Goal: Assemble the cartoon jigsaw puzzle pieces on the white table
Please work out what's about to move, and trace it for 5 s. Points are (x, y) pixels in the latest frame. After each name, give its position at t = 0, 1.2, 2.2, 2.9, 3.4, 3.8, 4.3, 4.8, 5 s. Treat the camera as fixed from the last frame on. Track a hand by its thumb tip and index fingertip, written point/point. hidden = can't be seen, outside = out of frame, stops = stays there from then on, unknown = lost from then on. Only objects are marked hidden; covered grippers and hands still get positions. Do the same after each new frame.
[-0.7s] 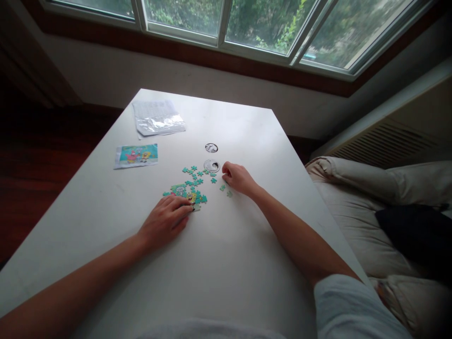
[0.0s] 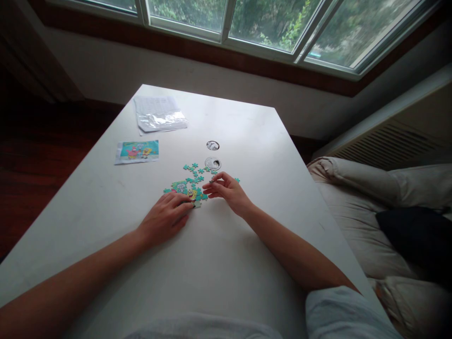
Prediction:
partly assembled cartoon puzzle: (185, 194) (185, 194) (185, 194) (185, 194) (185, 194) (185, 194) (185, 194) (195, 200) (201, 199)
pale green puzzle piece: (204, 191) (203, 202) (200, 203) (200, 203) (200, 203) hidden hidden hidden hidden
pale green corner puzzle piece: hidden hidden hidden (230, 191) (207, 200) (205, 201) (206, 203) (217, 207) (222, 207)
left hand: (187, 215)/(196, 209) (184, 216)/(194, 209) (186, 216)/(193, 210) (184, 217)/(194, 210) (185, 217)/(194, 210) (186, 216)/(194, 210) (189, 216)/(195, 212) (201, 220)/(207, 214) (206, 218)/(212, 212)
right hand: (212, 183)/(213, 182) (208, 204)/(208, 204) (207, 198)/(207, 199) (232, 194)/(230, 192) (212, 200)/(209, 201) (208, 198)/(207, 200) (211, 196)/(209, 196) (228, 185)/(231, 170) (223, 186)/(226, 169)

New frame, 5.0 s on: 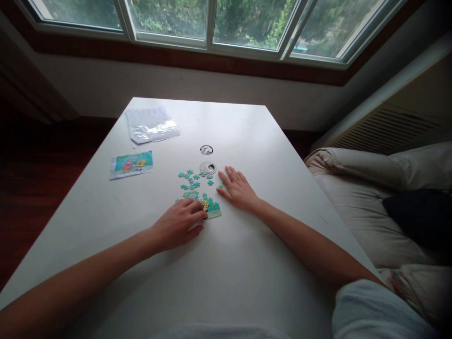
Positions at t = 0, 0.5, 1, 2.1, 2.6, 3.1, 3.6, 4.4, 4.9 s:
partly assembled cartoon puzzle: (197, 206) (206, 214) stops
pale green corner puzzle piece: (218, 213) (227, 223) stops
left hand: (201, 226)/(207, 219) (208, 233)/(215, 227) (194, 190)/(194, 173) (198, 183)/(202, 180) (197, 184)/(201, 179) (195, 183)/(198, 178) (191, 182)/(197, 178) (195, 185)/(198, 184) (205, 188)/(201, 188)
right hand: (218, 190)/(219, 173) (212, 176)/(210, 161) (219, 166)/(216, 164) (215, 173)/(211, 171) (214, 173)/(211, 171) (214, 174)/(211, 172) (214, 175)/(211, 173) (213, 177)/(210, 175) (206, 188)/(204, 183)

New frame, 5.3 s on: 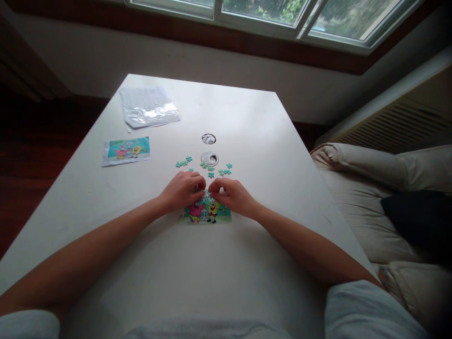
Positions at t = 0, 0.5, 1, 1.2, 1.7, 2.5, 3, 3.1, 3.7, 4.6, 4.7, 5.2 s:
partly assembled cartoon puzzle: (204, 209) (201, 208) (200, 209) (199, 208) (207, 208) (197, 212) (195, 215) (195, 215) (193, 215) (196, 210) stops
pale green corner puzzle piece: (227, 218) (227, 218) (227, 218) (227, 218) (229, 221) (217, 223) stops
left hand: (204, 191)/(203, 191) (202, 193)/(199, 190) (202, 193)/(199, 190) (202, 192)/(200, 189) (214, 226)/(221, 212) (208, 236)/(213, 213) (203, 235)/(210, 216) (203, 236)/(210, 216) (200, 230)/(208, 217) (200, 227)/(211, 213) stops
right hand: (214, 194)/(211, 193) (209, 196)/(208, 198) (213, 190)/(212, 192) (219, 181)/(219, 184) (230, 170)/(229, 173) (204, 171)/(203, 173) (217, 162)/(212, 163) (215, 163)/(210, 165) (219, 160)/(215, 162) (237, 155)/(234, 155) (238, 155)/(235, 155) (225, 174)/(222, 172)

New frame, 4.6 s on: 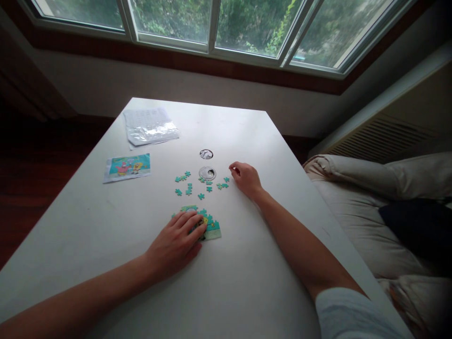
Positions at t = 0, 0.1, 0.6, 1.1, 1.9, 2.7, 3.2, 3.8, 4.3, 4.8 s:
teal puzzle piece: (201, 196) (201, 196) (201, 196) (201, 196) (199, 204) (200, 207) hidden hidden hidden hidden
teal puzzle piece: (189, 192) (189, 192) (189, 192) (189, 192) (189, 192) (189, 192) (197, 194) (202, 194) (202, 197) (201, 199)
left hand: (198, 241)/(209, 227) (198, 241)/(209, 227) (198, 239)/(208, 226) (197, 239)/(207, 226) (198, 240)/(207, 228) (198, 240)/(206, 228) (198, 241)/(206, 229) (199, 244)/(207, 238) (199, 244)/(207, 236) (196, 238)/(203, 230)
right hand: (233, 170)/(229, 170) (234, 170)/(230, 170) (222, 188)/(219, 185) (215, 192)/(216, 191) (200, 206)/(201, 208) (198, 197)/(200, 199) (200, 195)/(198, 194) (202, 196)/(201, 194) (204, 197)/(201, 194) (202, 200)/(203, 200)

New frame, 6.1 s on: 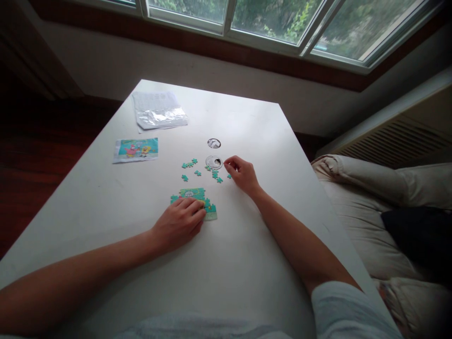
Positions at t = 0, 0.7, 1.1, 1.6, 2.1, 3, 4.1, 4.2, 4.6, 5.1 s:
teal puzzle piece: (230, 177) (230, 177) (226, 178) (215, 181) (212, 182) (212, 182) (207, 189) (207, 192) (207, 195) (208, 198)
left hand: (200, 219)/(204, 216) (200, 217)/(204, 206) (199, 215)/(203, 206) (199, 214)/(203, 204) (199, 215)/(203, 205) (200, 214)/(203, 204) (199, 213)/(203, 204) stops
right hand: (226, 165)/(225, 166) (237, 175)/(233, 174) (230, 179)/(230, 178) (222, 187)/(222, 186) (221, 189)/(218, 184) (223, 182)/(219, 181) (210, 190)/(213, 189) (210, 192)/(212, 191) (212, 197)/(211, 197) (210, 198)/(212, 198)

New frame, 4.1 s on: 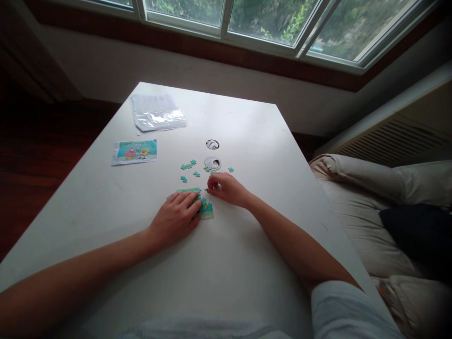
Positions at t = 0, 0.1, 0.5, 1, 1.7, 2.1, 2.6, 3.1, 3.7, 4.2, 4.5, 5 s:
teal puzzle piece: (217, 184) (217, 184) (217, 184) (217, 184) (217, 184) (217, 184) (216, 185) (214, 185) (212, 187) (209, 186) (205, 184) (206, 192)
right hand: (209, 191)/(211, 190) (209, 193)/(211, 192) (211, 198)/(210, 197) (210, 199)/(211, 198) (219, 177)/(215, 175) (219, 179)/(215, 178) (222, 186)/(215, 183) (218, 187)/(212, 182) (215, 188)/(212, 186) (213, 187)/(208, 186) (209, 185)/(205, 186) (209, 193)/(208, 193)

